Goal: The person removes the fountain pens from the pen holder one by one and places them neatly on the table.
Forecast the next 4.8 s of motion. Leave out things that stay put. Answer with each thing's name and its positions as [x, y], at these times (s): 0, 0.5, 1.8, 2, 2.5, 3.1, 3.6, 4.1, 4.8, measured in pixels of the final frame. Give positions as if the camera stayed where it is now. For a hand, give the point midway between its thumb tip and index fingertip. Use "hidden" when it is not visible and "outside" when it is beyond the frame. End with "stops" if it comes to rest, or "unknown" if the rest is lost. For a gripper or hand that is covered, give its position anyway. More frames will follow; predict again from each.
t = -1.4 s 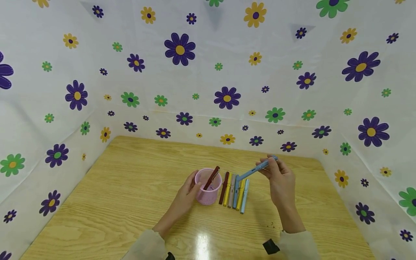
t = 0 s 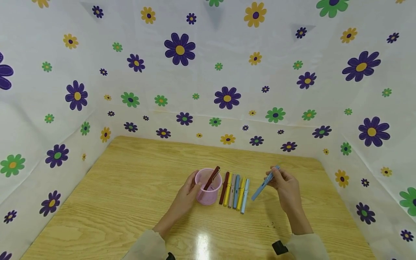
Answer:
blue fountain pen: [265, 183] [265, 188] [257, 197] [255, 197] [253, 198] stops
right hand: [270, 167] [267, 172] [258, 179] [256, 179] [255, 181] [255, 182] [257, 181] [257, 178] [243, 172]

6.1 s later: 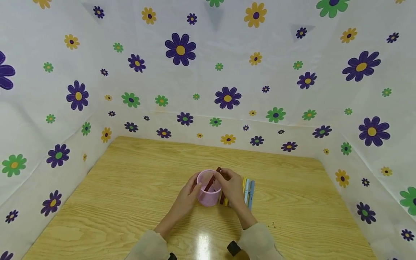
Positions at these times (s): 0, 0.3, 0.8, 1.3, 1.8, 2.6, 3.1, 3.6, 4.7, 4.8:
dark red fountain pen: [213, 180] [214, 179] [224, 169] [245, 164] [262, 169] [268, 183] [267, 189] [263, 194] [259, 198] [259, 199]
right hand: [216, 171] [217, 168] [233, 159] [256, 154] [271, 158] [273, 167] [271, 172] [268, 176] [262, 181] [262, 181]

